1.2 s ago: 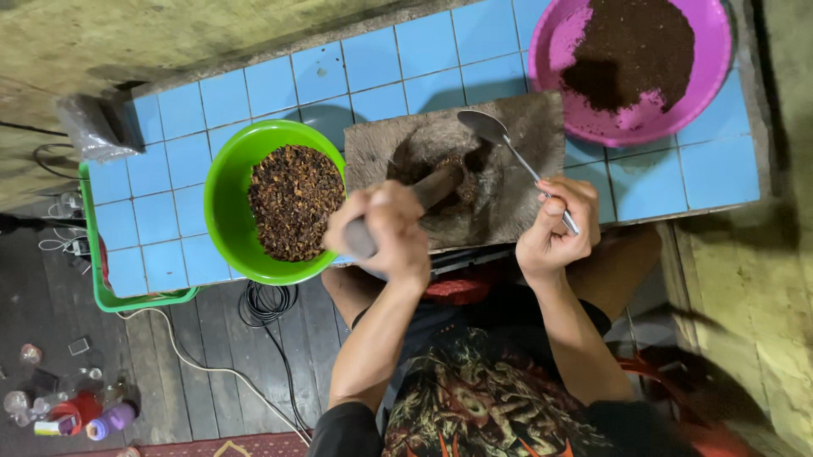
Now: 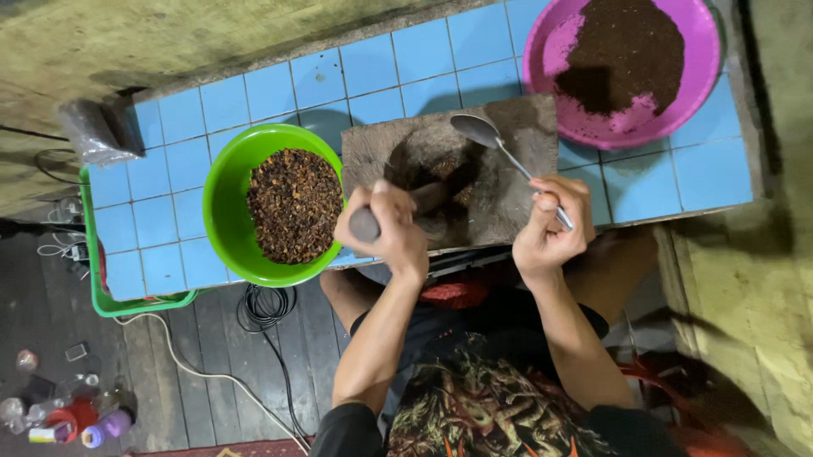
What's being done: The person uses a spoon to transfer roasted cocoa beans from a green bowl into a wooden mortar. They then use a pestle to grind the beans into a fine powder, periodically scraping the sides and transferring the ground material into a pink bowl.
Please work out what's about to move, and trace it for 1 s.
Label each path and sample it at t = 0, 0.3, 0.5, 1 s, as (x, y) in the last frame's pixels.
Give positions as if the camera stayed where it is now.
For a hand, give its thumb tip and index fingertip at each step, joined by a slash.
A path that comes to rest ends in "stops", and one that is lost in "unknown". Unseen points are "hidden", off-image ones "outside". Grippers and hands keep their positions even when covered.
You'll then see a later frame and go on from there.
wooden pestle: (399, 209) (416, 203) (415, 204) (404, 202)
left hand: (380, 183)/(398, 222) (409, 182)/(423, 213) (410, 179)/(419, 217) (388, 185)/(401, 222)

